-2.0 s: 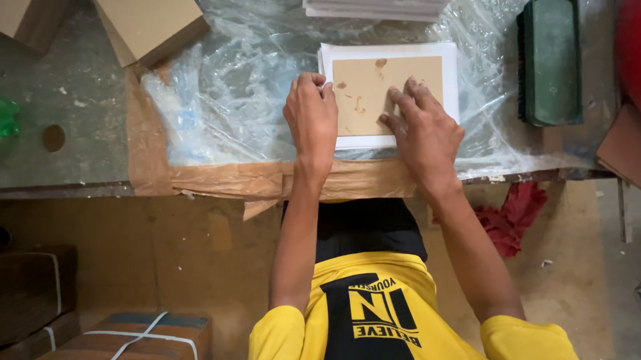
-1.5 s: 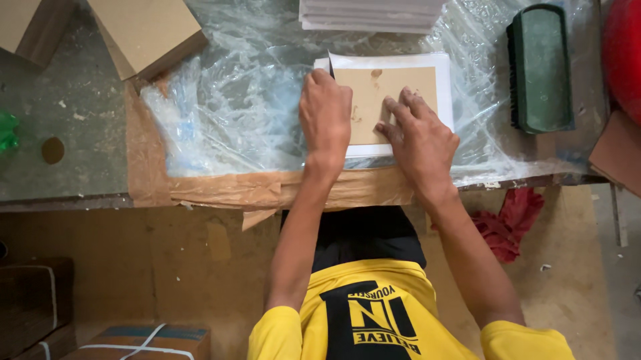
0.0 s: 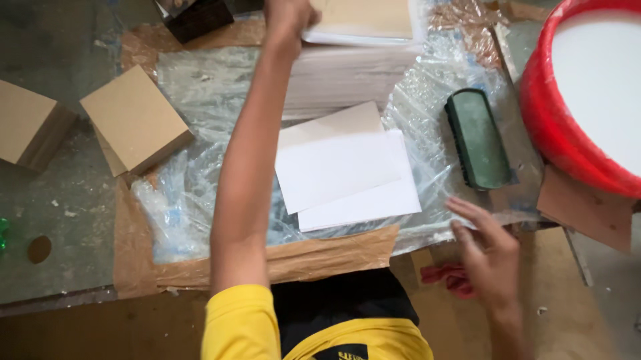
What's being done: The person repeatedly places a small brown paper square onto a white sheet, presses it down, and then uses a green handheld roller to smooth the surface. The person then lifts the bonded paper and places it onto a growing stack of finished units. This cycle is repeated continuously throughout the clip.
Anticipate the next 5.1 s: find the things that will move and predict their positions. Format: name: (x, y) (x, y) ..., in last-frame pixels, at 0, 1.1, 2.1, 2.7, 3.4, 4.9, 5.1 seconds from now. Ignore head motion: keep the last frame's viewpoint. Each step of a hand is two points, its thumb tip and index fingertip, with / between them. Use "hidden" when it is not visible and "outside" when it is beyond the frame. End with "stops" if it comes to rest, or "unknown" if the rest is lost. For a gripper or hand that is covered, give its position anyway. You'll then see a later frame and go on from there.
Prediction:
white sheet with brown square glued on: (363, 16) (330, 50) hidden hidden hidden hidden hidden
brown paper square: (134, 117) (134, 117) (134, 117) (134, 117) (134, 117) (134, 117) (144, 142)
green handheld brush: (479, 138) (479, 138) (479, 138) (479, 138) (457, 150) (385, 149) (468, 164)
left hand: (310, 6)/outside (282, 202)/(261, 172) (295, 207)/(285, 179) (297, 208)/(287, 180) (300, 218)/(294, 180) (265, 231)/(260, 210) (152, 145)/(125, 145)
right hand: (454, 225)/(451, 203) (385, 154)/(391, 136) (387, 165)/(411, 139) (401, 191)/(417, 171) (435, 166)/(458, 126) (370, 160)/(382, 126) (445, 159)/(473, 140)

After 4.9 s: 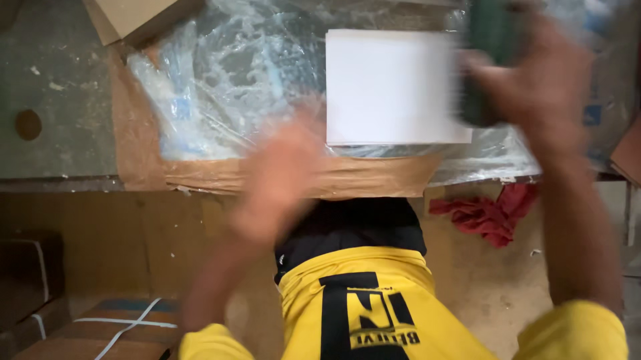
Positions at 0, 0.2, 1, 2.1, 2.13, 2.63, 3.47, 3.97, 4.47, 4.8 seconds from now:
brown paper square: (135, 10) outside outside (418, 86) (419, 86) (419, 87) (419, 87) outside hidden hidden
green handheld brush: (491, 55) (586, 90) (587, 85) (587, 85) (587, 85) (587, 85) (587, 85) (587, 85) (587, 85) (571, 91)
left hand: (325, 141)/(319, 115) (183, 6)/outside (191, 31)/(173, 13) (369, 78)/(352, 33) (369, 80)/(351, 33) (369, 75)/(350, 30) (359, 57)/(349, 50) (397, 16)/outside unknown
right hand: (470, 67)/(504, 18) (560, 79)/(616, 56) (557, 95)/(610, 49) (399, 123)/(411, 75) (398, 123)/(412, 75) (399, 120)/(415, 72) (401, 120)/(417, 76) (501, 139)/(515, 113) (567, 148)/(591, 122) (532, 118)/(582, 81)

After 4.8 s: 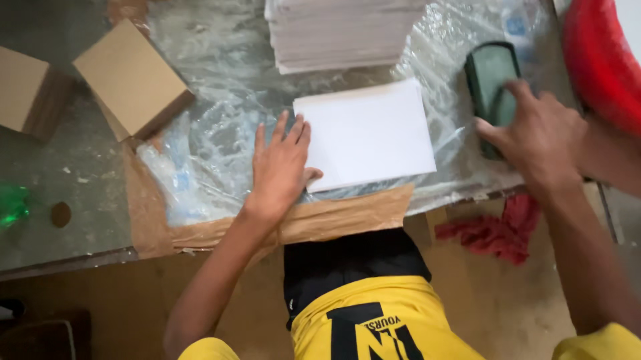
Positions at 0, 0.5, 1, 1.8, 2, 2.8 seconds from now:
brown paper square: (130, 77) (130, 77) (130, 77) hidden hidden (350, 122)
green handheld brush: (498, 98) (442, 116) (281, 147) (478, 89) stops
left hand: (321, 171)/(308, 116) (312, 179)/(300, 134) (448, 204)/(450, 178) unknown
right hand: (470, 128)/(506, 87) (413, 141)/(438, 97) (278, 175)/(290, 116) (424, 146)/(430, 120) (412, 160)/(412, 136) (409, 148)/(404, 125)

